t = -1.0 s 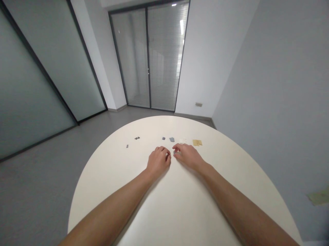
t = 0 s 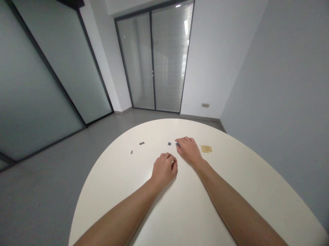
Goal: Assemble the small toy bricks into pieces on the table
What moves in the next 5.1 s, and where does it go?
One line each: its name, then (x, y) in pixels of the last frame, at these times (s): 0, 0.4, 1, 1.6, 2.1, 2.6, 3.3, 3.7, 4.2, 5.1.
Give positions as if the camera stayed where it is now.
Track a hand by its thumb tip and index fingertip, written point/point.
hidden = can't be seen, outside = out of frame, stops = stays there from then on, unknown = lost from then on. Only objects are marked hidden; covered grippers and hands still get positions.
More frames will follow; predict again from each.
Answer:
small dark toy brick piece: (143, 143) (143, 143) (143, 143) (143, 143) (144, 143) (157, 151) (180, 165) (181, 163) stops
left hand: (175, 163)/(177, 163) (175, 163)/(177, 164) (172, 160)/(173, 159) (155, 153)/(144, 146) (156, 149)/(148, 143) (175, 164)/(177, 164) (179, 168)/(182, 163) (181, 166)/(183, 164) (180, 161)/(184, 163) (180, 161)/(183, 163)
right hand: (178, 145)/(175, 141) (178, 146)/(176, 143) (179, 152)/(176, 150) (191, 163)/(187, 161) (190, 163)/(186, 161) (189, 165)/(185, 163) (185, 167)/(183, 167) (185, 165)/(181, 164) (185, 165)/(181, 160) (185, 164)/(181, 160)

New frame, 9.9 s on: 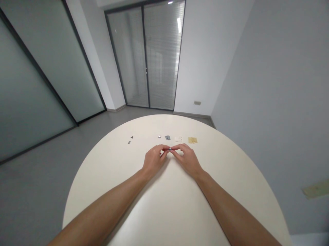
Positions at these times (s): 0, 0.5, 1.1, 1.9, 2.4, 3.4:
small dark toy brick piece: (170, 148) (170, 148) (170, 149) (170, 149) (170, 150) (158, 144)
left hand: (168, 150)/(170, 149) (168, 150)/(170, 149) (167, 150)/(169, 149) (167, 151)/(170, 150) (167, 151)/(169, 150) (156, 145)/(158, 143)

